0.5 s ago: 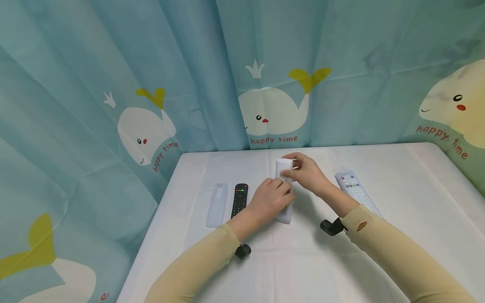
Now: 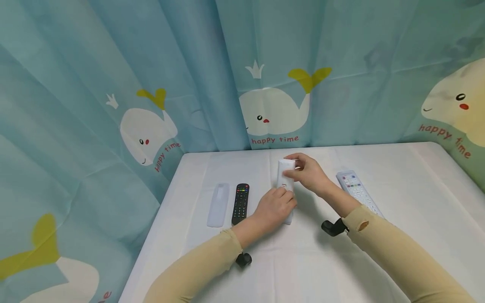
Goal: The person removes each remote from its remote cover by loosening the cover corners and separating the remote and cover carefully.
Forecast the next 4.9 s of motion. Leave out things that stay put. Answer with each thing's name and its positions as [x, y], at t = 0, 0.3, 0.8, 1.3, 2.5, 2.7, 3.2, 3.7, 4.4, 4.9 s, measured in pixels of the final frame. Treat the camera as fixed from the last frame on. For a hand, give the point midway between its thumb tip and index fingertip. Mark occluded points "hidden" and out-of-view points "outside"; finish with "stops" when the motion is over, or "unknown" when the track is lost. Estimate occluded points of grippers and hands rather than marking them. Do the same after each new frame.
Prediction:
white remote control: [286, 186] [286, 186] [285, 186] [290, 178] [289, 177] [289, 180] [288, 178] [286, 180] [283, 183] [281, 185]
translucent silicone remote cover: [289, 212] [289, 213] [283, 203] [287, 195] [287, 193] [287, 196] [284, 199] [283, 202] [282, 208] [279, 209]
left hand: [293, 203] [292, 204] [266, 197] [277, 202] [279, 201] [279, 204] [276, 209] [280, 208] stops
right hand: [284, 167] [284, 167] [287, 161] [293, 153] [292, 152] [291, 154] [291, 152] [289, 153] [283, 157] [282, 158]

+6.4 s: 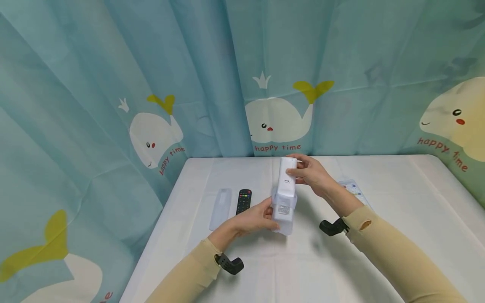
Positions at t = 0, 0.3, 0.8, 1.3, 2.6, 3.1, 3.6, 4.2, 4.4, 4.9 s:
left hand: [282, 213] [283, 209] [286, 206] [284, 209] [287, 205] [286, 207] [284, 211] [284, 213] [285, 212] [289, 212]

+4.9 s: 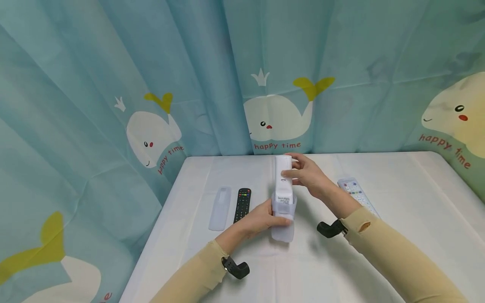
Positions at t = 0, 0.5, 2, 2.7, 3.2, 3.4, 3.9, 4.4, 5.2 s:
white remote control: [283, 187] [284, 189] [285, 181] [286, 183] [288, 182] [289, 181] [291, 181] [288, 183] [301, 163]
translucent silicone remote cover: [283, 218] [283, 221] [282, 216] [282, 220] [283, 222] [285, 223] [289, 230] [283, 229] [279, 229]
right hand: [284, 164] [284, 165] [289, 159] [288, 160] [289, 159] [291, 158] [291, 157] [290, 161] [307, 149]

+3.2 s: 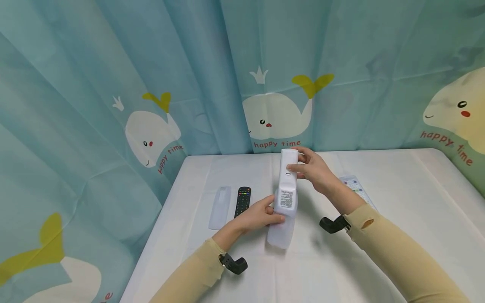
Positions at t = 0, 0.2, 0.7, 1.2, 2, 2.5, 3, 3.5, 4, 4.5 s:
white remote control: [288, 181] [289, 180] [291, 180] [288, 183] [299, 163] [297, 168] [292, 175] [291, 182] [290, 190] [292, 199]
translucent silicone remote cover: [283, 221] [285, 222] [289, 229] [283, 228] [278, 228] [269, 213] [268, 204] stops
left hand: [285, 210] [286, 212] [289, 215] [286, 205] [279, 209] [268, 193] [266, 184] [266, 186] [262, 187] [261, 187]
right hand: [289, 157] [290, 157] [290, 156] [289, 159] [307, 147] [303, 159] [302, 171] [300, 182] [299, 187] [299, 197]

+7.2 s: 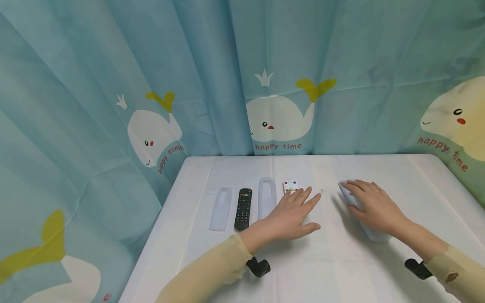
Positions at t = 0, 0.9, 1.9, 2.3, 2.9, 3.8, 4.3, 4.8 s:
white remote with translucent cover: [360, 212] [360, 212] [367, 209] [363, 201] [350, 191] [348, 181] [351, 177] [353, 183]
left hand: [321, 210] [359, 221] [369, 217] [357, 207] [341, 190] [335, 180] [338, 182] [334, 184]
right hand: [346, 196] [369, 196] [371, 203] [366, 195] [352, 185] [345, 179] [346, 180] [346, 186]

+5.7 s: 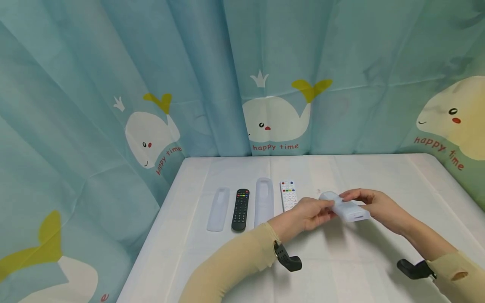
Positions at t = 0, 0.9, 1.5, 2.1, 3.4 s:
white remote with translucent cover: [345, 207] [343, 218] [340, 203] [341, 189] [340, 190]
left hand: [334, 203] [337, 209] [335, 191] [338, 182] [344, 169]
right hand: [347, 206] [346, 203] [347, 192] [349, 186] [353, 167]

